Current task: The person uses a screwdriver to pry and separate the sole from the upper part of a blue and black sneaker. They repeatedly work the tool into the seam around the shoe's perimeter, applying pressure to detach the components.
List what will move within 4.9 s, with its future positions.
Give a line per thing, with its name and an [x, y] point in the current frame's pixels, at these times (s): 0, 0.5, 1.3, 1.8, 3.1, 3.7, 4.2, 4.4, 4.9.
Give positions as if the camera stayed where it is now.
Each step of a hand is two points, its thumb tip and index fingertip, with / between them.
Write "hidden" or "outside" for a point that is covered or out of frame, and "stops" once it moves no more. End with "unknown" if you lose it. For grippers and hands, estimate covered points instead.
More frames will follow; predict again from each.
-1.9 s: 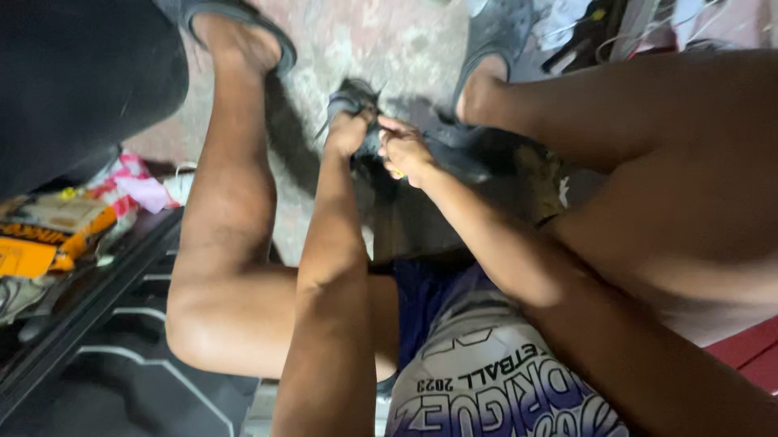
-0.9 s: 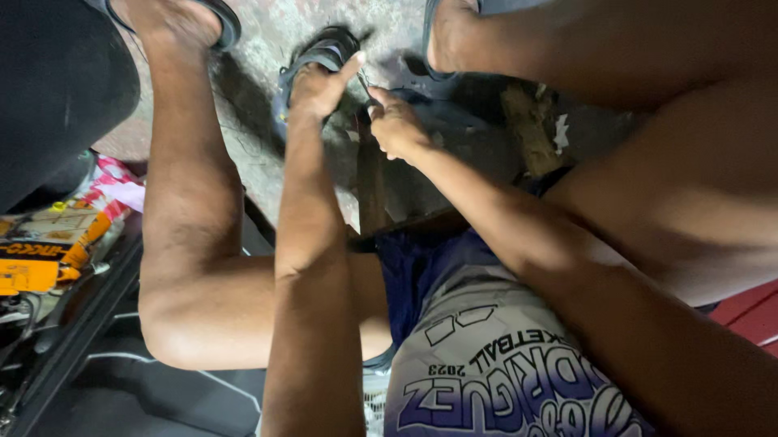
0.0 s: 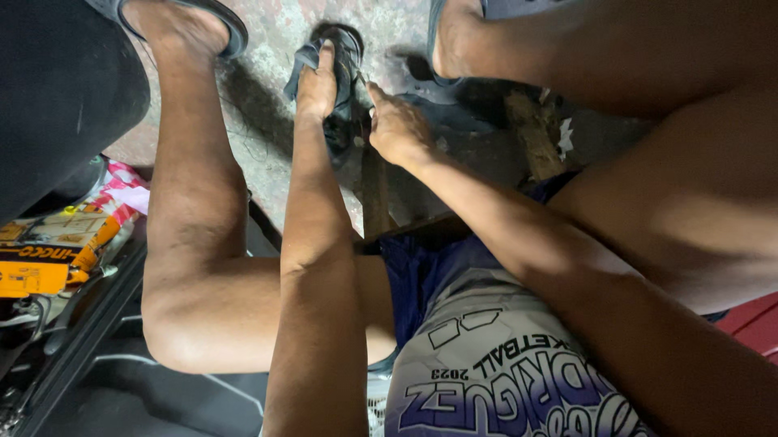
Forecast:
blue and black sneaker: [340, 92] [342, 94] [347, 87] [354, 85] [344, 94] [353, 83] [277, 115] [232, 240] outside
screwdriver with black and yellow handle: [367, 92] [367, 97] [367, 87] [361, 77] [365, 90] [378, 107] [348, 117] [363, 236] [558, 388]
left hand: [325, 43]/[318, 54] [321, 40]/[320, 51] [302, 46]/[327, 46] [314, 42]/[328, 47] [332, 47]/[319, 73] [356, 49]/[354, 61] [282, 99]/[289, 93] [275, 252]/[257, 204] outside/[405, 384]
right hand: [377, 116]/[371, 84] [377, 117]/[371, 81] [373, 90]/[360, 63] [376, 98]/[358, 56] [386, 107]/[372, 73] [370, 84]/[362, 70] [353, 128]/[320, 89] [403, 262]/[358, 210] [602, 425]/[554, 369]

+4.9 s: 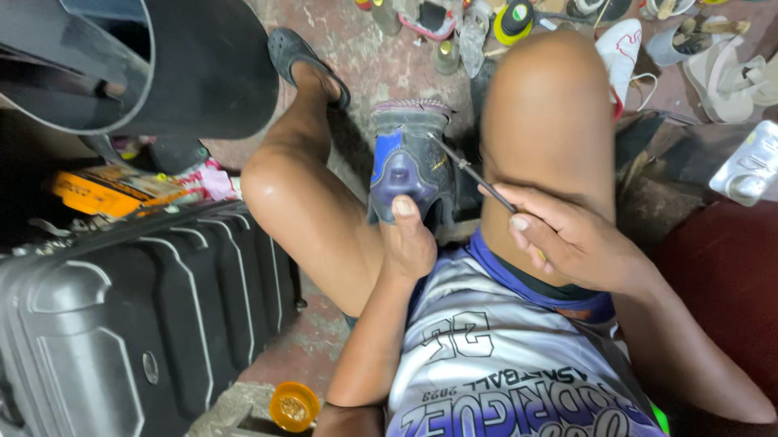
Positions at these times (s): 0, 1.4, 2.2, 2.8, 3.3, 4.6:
blue and black sneaker: [410, 164] [383, 178] [396, 177] [406, 177] [407, 168] [406, 154]
screwdriver with black and yellow handle: [496, 197] [463, 218] [453, 203] [447, 187] [451, 204] [456, 196]
left hand: [398, 210]/[414, 165] [358, 189]/[377, 159] [382, 194]/[392, 165] [390, 195]/[404, 169] [391, 187]/[407, 164] [384, 169]/[418, 154]
right hand: [517, 225]/[496, 192] [480, 242]/[458, 196] [482, 238]/[464, 192] [481, 217]/[453, 177] [460, 217]/[440, 178] [459, 200]/[442, 159]

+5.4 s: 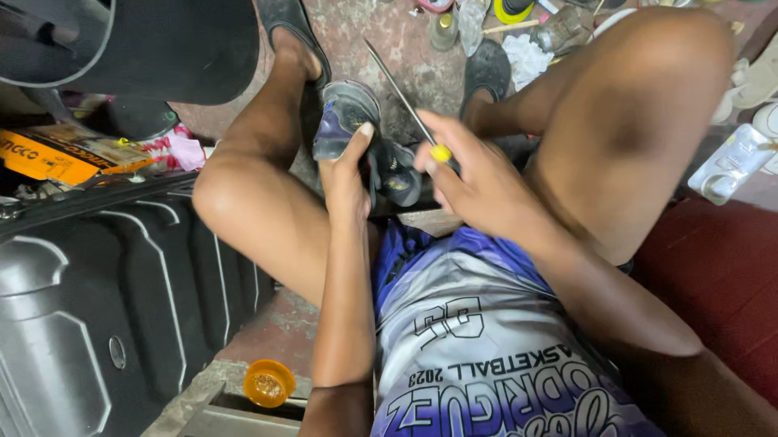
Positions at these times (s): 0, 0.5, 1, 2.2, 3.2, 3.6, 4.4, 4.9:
blue and black sneaker: [362, 140] [384, 140] [388, 145] [386, 147] [391, 154] [390, 155] [395, 157] [391, 141]
screwdriver with black and yellow handle: [428, 136] [408, 135] [406, 142] [403, 142] [404, 144] [405, 145] [408, 134] [399, 151]
left hand: [363, 131]/[357, 121] [377, 122]/[373, 125] [379, 119]/[380, 124] [380, 121]/[384, 133] [386, 126]/[385, 140] [390, 132]/[387, 150] [392, 130]/[390, 146] [393, 119]/[394, 130]
right hand: [433, 166]/[421, 111] [408, 141]/[409, 119] [410, 152]/[408, 134] [408, 144]/[405, 131] [405, 138]/[404, 133] [406, 146]/[405, 140] [411, 139]/[409, 133] [403, 148]/[399, 137]

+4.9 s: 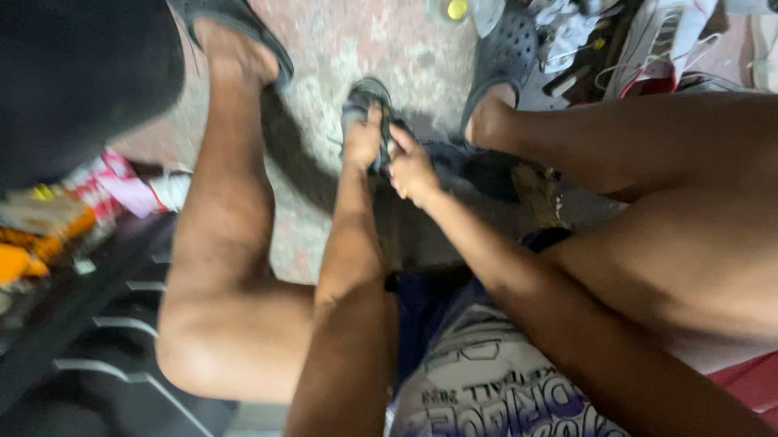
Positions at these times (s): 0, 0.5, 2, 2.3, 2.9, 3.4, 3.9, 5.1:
left hand: [377, 95]/[379, 102] [358, 92]/[354, 98] [355, 101]/[364, 111] [356, 100]/[369, 109] [354, 98]/[369, 107] [354, 94]/[369, 111] [365, 96]/[375, 107] [379, 92]/[383, 110]
right hand: [395, 138]/[387, 119] [400, 131]/[394, 111] [406, 158]/[394, 127] [400, 155]/[392, 124] [400, 148]/[389, 120] [399, 141]/[391, 119] [395, 141]/[390, 115] [393, 123]/[386, 112]

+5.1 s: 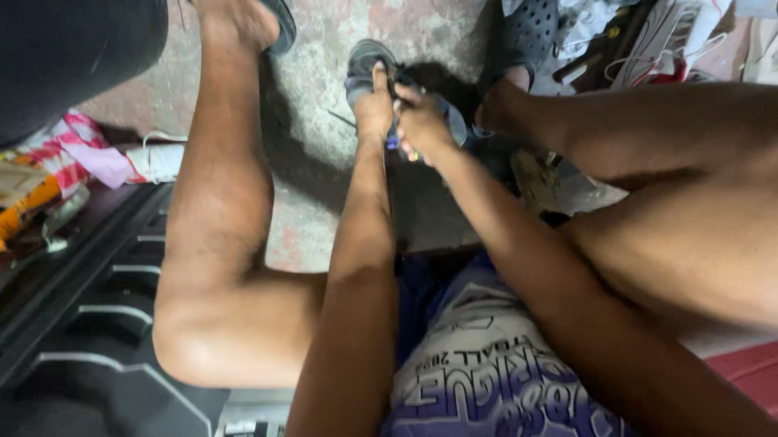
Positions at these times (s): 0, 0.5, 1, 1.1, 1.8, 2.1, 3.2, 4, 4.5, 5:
blue and black sneaker: [389, 95] [380, 96] [373, 99] [373, 102] [374, 100] [376, 99] [367, 85] [366, 77] [381, 100] [385, 104]
screwdriver with black and yellow handle: [400, 117] [417, 104] [407, 120] [406, 120] [401, 112] [402, 117] [393, 93] [400, 89] [426, 136] [421, 127]
left hand: [379, 63]/[381, 84] [359, 61]/[367, 76] [367, 82]/[362, 75] [373, 83]/[365, 75] [375, 85]/[373, 82] [377, 87]/[374, 91] [384, 77]/[385, 79] [385, 57]/[359, 57] [384, 89]/[375, 80] [379, 74]/[366, 88]
right hand: [397, 102]/[389, 88] [415, 107]/[407, 84] [404, 128]/[405, 97] [406, 131]/[405, 101] [408, 134]/[400, 104] [404, 131]/[397, 109] [399, 113]/[389, 87] [389, 87]/[380, 58] [430, 143]/[417, 115] [426, 136]/[419, 111]

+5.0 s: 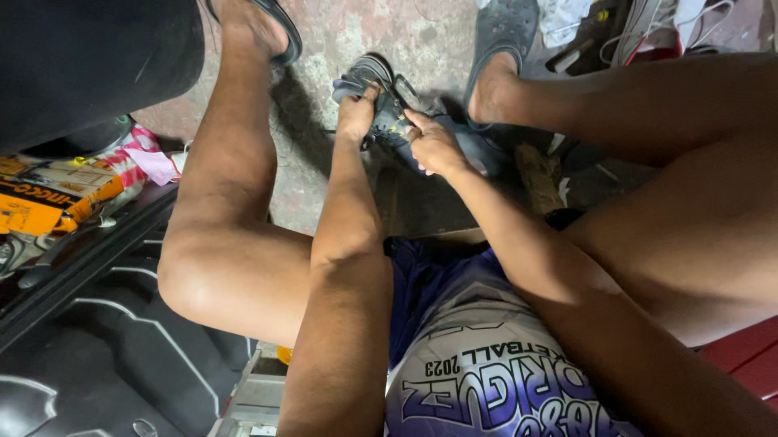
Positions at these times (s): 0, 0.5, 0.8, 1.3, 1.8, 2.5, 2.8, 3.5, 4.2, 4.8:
screwdriver with black and yellow handle: [407, 124] [403, 118] [403, 118] [402, 128] [403, 124] [414, 113] [419, 119] [411, 87] [400, 104] [413, 95]
left hand: [374, 85]/[368, 100] [375, 83]/[370, 93] [381, 80]/[370, 101] [379, 79]/[371, 87] [371, 79]/[373, 109] [371, 79]/[375, 95] [377, 102]/[376, 98] [382, 126]/[373, 113] [383, 117]/[380, 115] [374, 109]/[383, 111]
right hand: [410, 131]/[406, 110] [407, 128]/[403, 112] [405, 128]/[401, 107] [401, 129]/[398, 109] [403, 126]/[396, 105] [416, 116]/[406, 97] [419, 122]/[408, 103] [411, 109]/[409, 80] [405, 125]/[400, 88] [409, 110]/[419, 71]

